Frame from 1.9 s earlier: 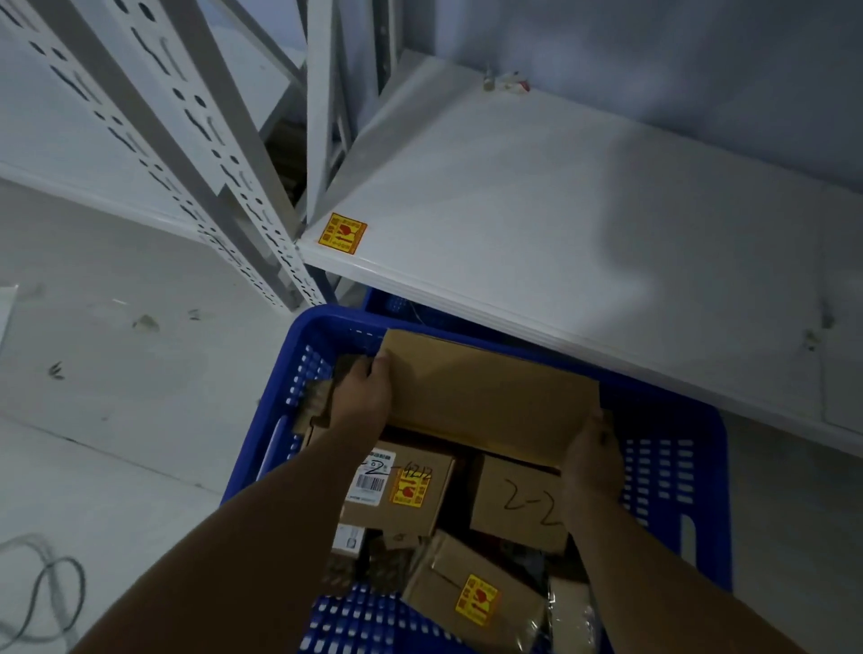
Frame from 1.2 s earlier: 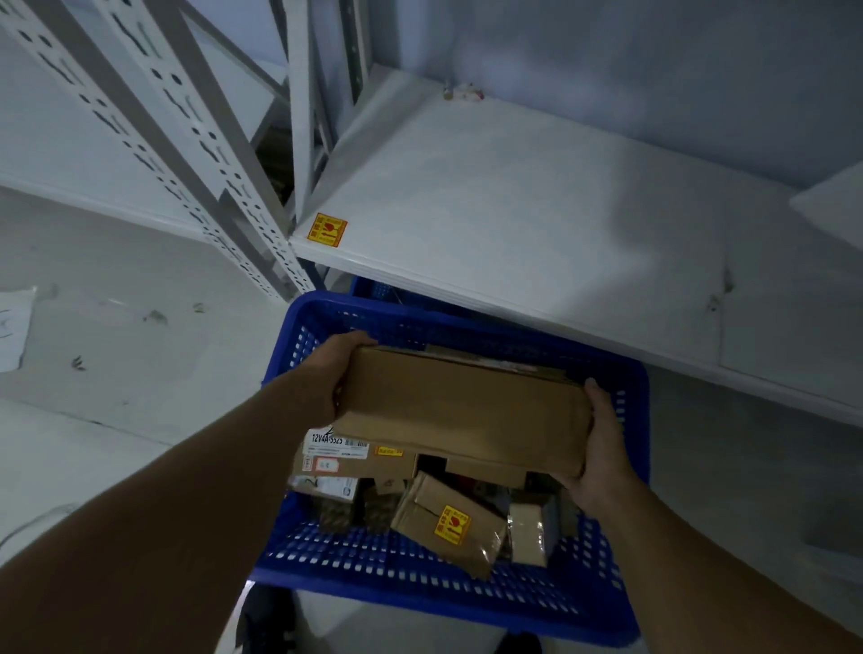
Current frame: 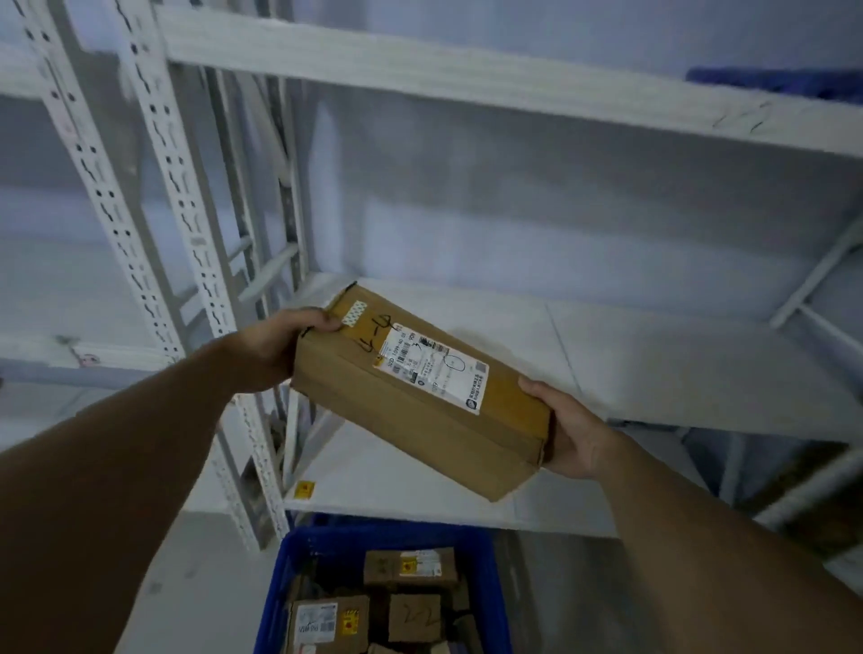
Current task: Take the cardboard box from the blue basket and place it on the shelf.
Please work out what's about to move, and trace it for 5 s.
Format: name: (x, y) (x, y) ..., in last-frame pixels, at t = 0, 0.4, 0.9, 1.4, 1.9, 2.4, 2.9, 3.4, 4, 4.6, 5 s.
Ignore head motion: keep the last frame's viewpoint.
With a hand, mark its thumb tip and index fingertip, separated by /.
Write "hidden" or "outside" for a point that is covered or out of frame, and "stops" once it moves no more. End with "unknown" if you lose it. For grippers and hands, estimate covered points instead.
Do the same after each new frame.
long cardboard box marked 4-4: (421, 391) (633, 204) hidden hidden hidden hidden hidden hidden hidden hidden hidden
left hand: (349, 329)/(359, 336) (547, 129)/(488, 189) unknown
right hand: (517, 376)/(501, 391) (779, 254)/(740, 263) unknown

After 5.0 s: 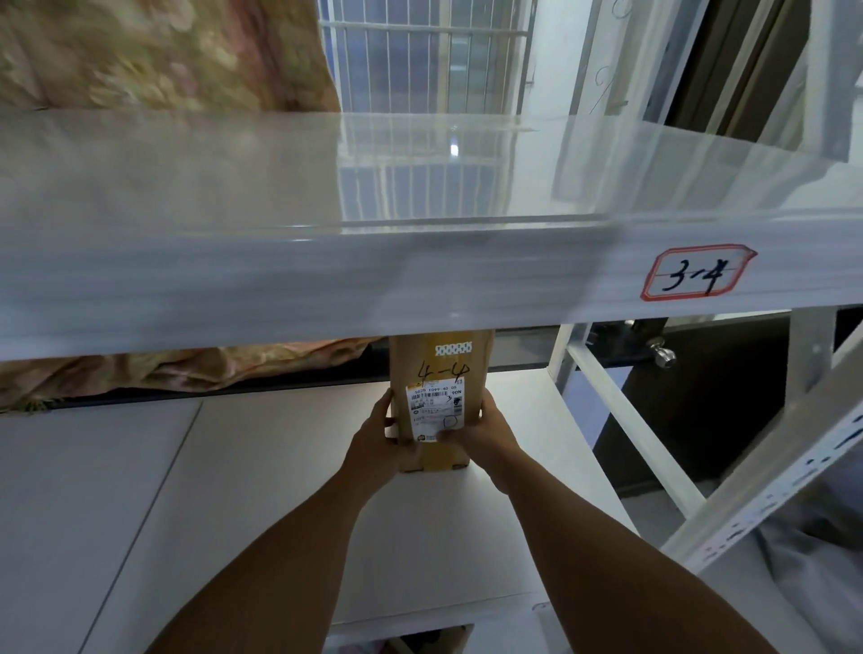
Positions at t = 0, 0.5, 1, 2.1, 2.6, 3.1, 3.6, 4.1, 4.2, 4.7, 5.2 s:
long cardboard box marked 4-4: (437, 398) (419, 396) stops
left hand: (417, 450)/(395, 390) (409, 449)/(383, 419) (358, 509)/(327, 474) unknown
right hand: (436, 444)/(455, 390) (460, 456)/(481, 435) (420, 521)/(456, 465) unknown

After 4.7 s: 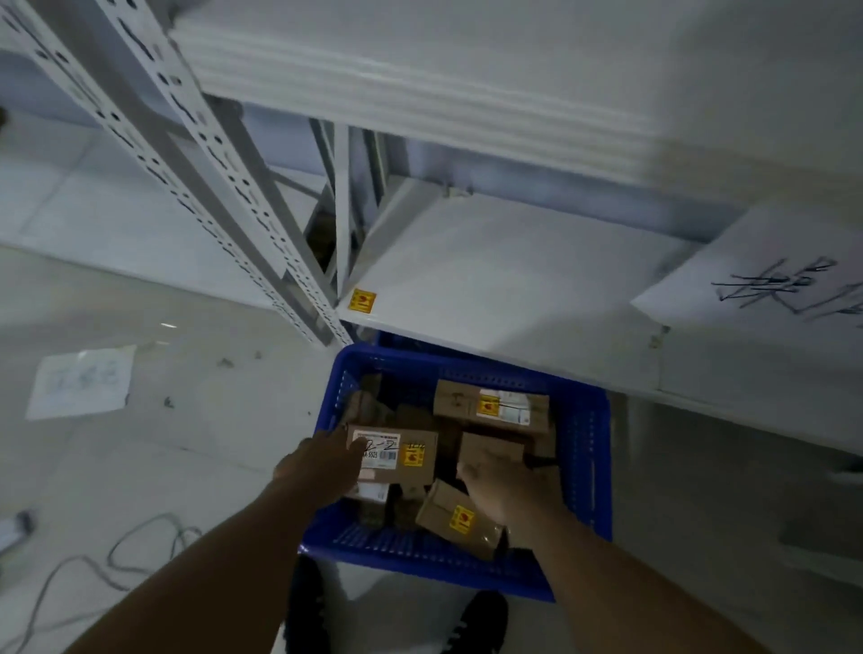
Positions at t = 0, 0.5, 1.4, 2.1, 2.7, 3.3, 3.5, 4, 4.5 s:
flat cardboard box with 2-2 barcode label: (391, 456) (390, 453) (409, 437) (628, 407) hidden hidden hidden hidden hidden
left hand: (360, 438)/(346, 444) (349, 425)/(344, 433) (370, 427)/(371, 421) (550, 380)/(556, 354) unknown
right hand: (459, 458)/(470, 467) (437, 438)/(443, 449) (443, 438)/(449, 433) (697, 440)/(702, 421) unknown

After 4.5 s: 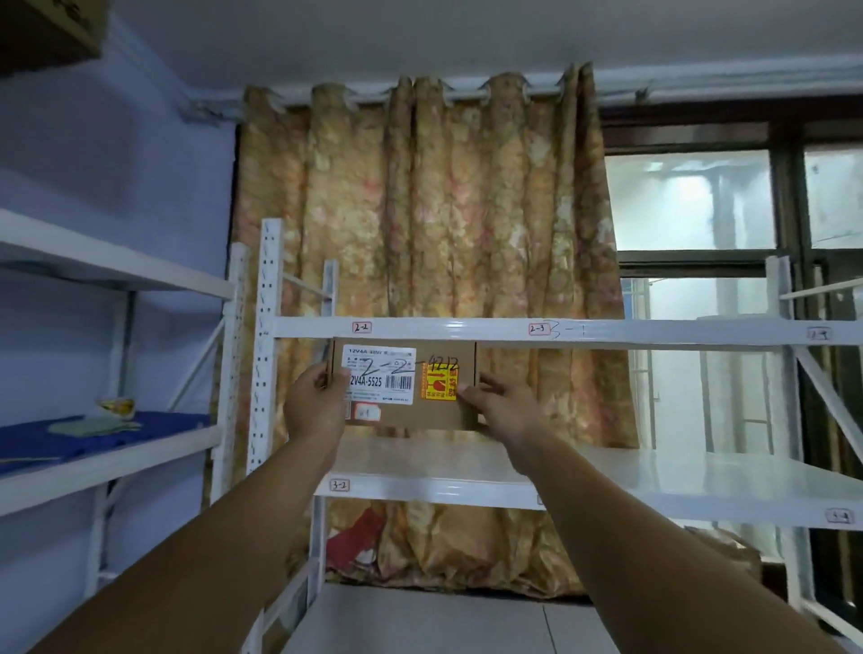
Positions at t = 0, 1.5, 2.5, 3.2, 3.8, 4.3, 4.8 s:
flat cardboard box with 2-2 barcode label: (403, 383) (358, 298) (354, 301) (364, 299) stops
left hand: (345, 366)/(341, 360) (342, 303)/(323, 281) (345, 312)/(328, 290) (404, 332)/(387, 317) (517, 438)/(492, 429) (570, 551)/(528, 527) (558, 623)/(505, 577)
right hand: (457, 387)/(459, 376) (379, 303)/(386, 307) (375, 315)/(384, 318) (433, 337)/(454, 323) (536, 444)/(555, 427) (631, 564)/(639, 540) (624, 617)/(626, 577)

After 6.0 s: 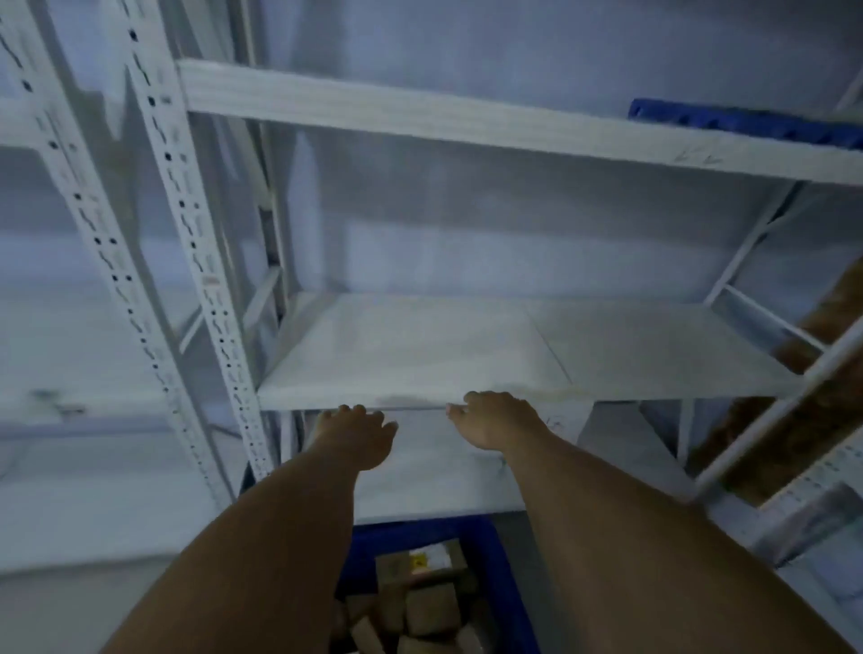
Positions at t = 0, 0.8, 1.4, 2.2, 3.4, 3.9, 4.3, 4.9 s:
small box with 2-3 on white label: hidden (324, 611) (324, 611) (322, 608) (391, 534) (501, 449) outside hidden
small box with 2-3 on yellow sticker: (367, 635) (367, 635) (366, 630) (361, 635) (424, 529) (546, 457) outside hidden
left hand: (391, 425)/(379, 419) (367, 597)/(360, 614) (357, 616)/(345, 625) (337, 614)/(320, 624) (387, 535)/(387, 535) (498, 454)/(501, 450) outside unknown
right hand: (448, 404)/(470, 398) (407, 571)/(418, 585) (357, 637)/(374, 631) outside/(366, 625) (416, 510)/(428, 516) (543, 454)/(543, 460) outside unknown

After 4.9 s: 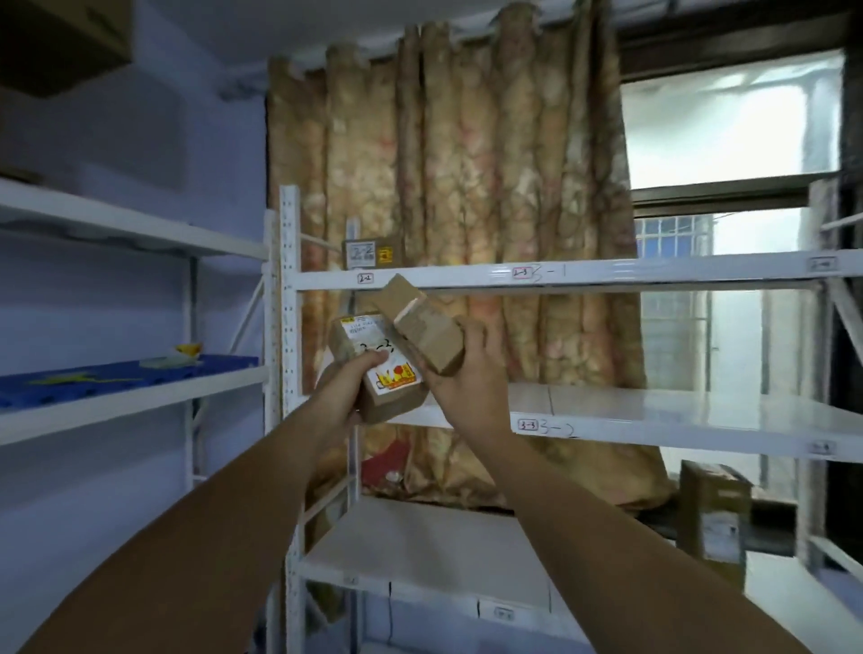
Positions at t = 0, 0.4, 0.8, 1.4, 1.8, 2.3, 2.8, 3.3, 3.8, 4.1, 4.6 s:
small box with 2-3 on white label: (378, 364) (403, 330) (412, 300) (391, 306) (420, 311) (414, 314) (404, 315) (452, 277) (502, 231) (505, 235) (497, 241)
small box with 2-3 on yellow sticker: (419, 322) (437, 304) (456, 294) (476, 310) (478, 316) (471, 316) (456, 321) (500, 276) (553, 220) (561, 230) (551, 240)
left hand: (385, 356)/(391, 361) (419, 318)/(439, 326) (411, 291)/(414, 303) (387, 310)/(397, 313) (407, 309)/(421, 315) (419, 345)/(422, 335) (415, 343)/(410, 335) (460, 299)/(450, 283) (508, 252)/(491, 233) (509, 254)/(496, 248) (501, 260)/(492, 257)
right hand: (419, 367)/(450, 322) (449, 312)/(476, 299) (455, 320)/(477, 293) (489, 263)/(512, 286) (485, 251)/(495, 277) (463, 306)/(470, 295) (447, 321)/(457, 294) (498, 287)/(517, 263) (548, 229)/(571, 212) (554, 241)/(571, 227) (551, 245)/(554, 246)

